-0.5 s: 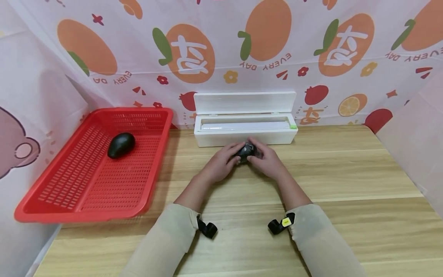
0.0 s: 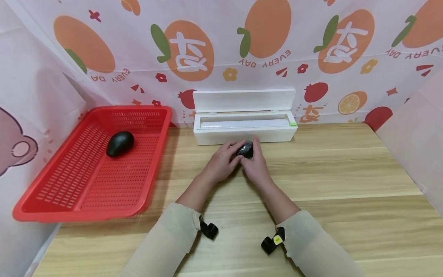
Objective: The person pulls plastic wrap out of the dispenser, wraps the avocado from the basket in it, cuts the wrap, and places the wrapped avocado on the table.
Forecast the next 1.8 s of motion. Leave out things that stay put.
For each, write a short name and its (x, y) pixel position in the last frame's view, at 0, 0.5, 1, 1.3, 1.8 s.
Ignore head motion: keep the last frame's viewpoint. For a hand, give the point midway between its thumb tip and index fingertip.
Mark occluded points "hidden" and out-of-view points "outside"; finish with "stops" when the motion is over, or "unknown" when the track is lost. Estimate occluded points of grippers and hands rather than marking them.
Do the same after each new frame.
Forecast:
clear plastic wrap sheet: (246, 149) (244, 151) (243, 151) (238, 149) (236, 149)

